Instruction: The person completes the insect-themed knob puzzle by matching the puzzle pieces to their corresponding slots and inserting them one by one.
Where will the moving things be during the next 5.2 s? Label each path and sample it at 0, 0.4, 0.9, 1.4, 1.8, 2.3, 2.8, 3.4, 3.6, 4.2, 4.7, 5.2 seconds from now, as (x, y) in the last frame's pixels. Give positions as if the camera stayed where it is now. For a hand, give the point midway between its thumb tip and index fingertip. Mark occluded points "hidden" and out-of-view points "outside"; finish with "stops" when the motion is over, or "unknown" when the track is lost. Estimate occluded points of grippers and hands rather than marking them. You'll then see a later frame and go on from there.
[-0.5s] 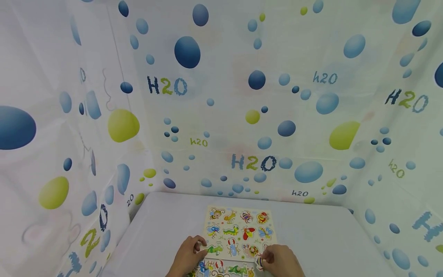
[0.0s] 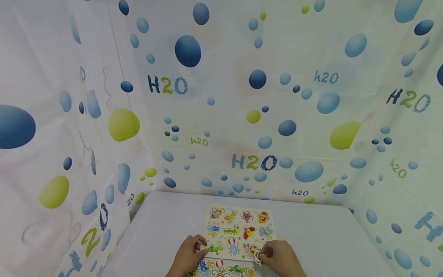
striped spider puzzle piece: (258, 256) (258, 253) (258, 247) (257, 243) (256, 240) (256, 238) (256, 235) (255, 232) (254, 231) (253, 227) (251, 224) (250, 222)
right hand: (256, 257) (255, 254) (255, 248) (253, 244) (252, 240) (252, 238) (251, 236) (250, 233) (249, 231) (248, 228) (247, 224) (246, 222)

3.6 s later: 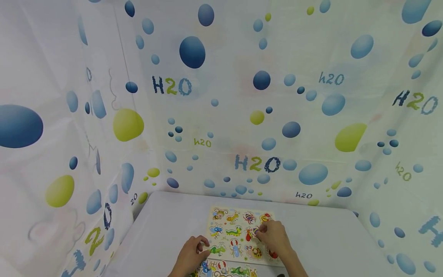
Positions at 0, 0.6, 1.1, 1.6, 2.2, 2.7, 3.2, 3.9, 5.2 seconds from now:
striped spider puzzle piece: (257, 232) (256, 229) (254, 226) (253, 224) (252, 221) (251, 220) stops
right hand: (252, 233) (250, 229) (249, 225) (249, 223) (249, 221) (248, 221) (248, 220) (246, 219) (245, 217)

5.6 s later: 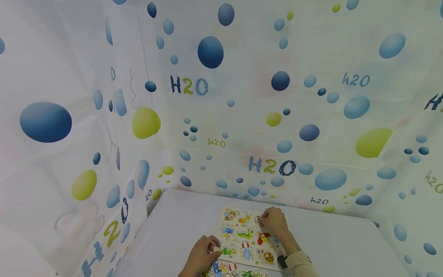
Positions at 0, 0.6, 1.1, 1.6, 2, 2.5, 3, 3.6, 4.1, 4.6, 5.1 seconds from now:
right hand: (256, 220) (256, 220) (255, 220) (256, 220) (259, 224) (262, 226) (268, 233) (277, 243) (281, 251) (283, 258) (285, 264)

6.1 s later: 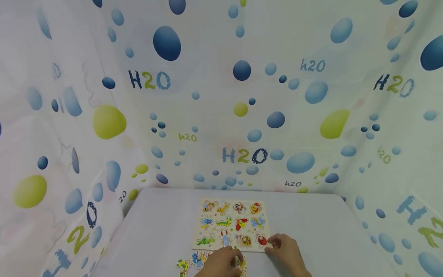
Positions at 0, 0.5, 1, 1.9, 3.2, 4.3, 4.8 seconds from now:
yellow-orange ant puzzle piece: (242, 265) (244, 264) (244, 263) (241, 255) (227, 228) (221, 215) (221, 211)
left hand: (236, 268) (240, 268) (238, 268) (236, 255) (222, 230) (215, 216) (215, 211)

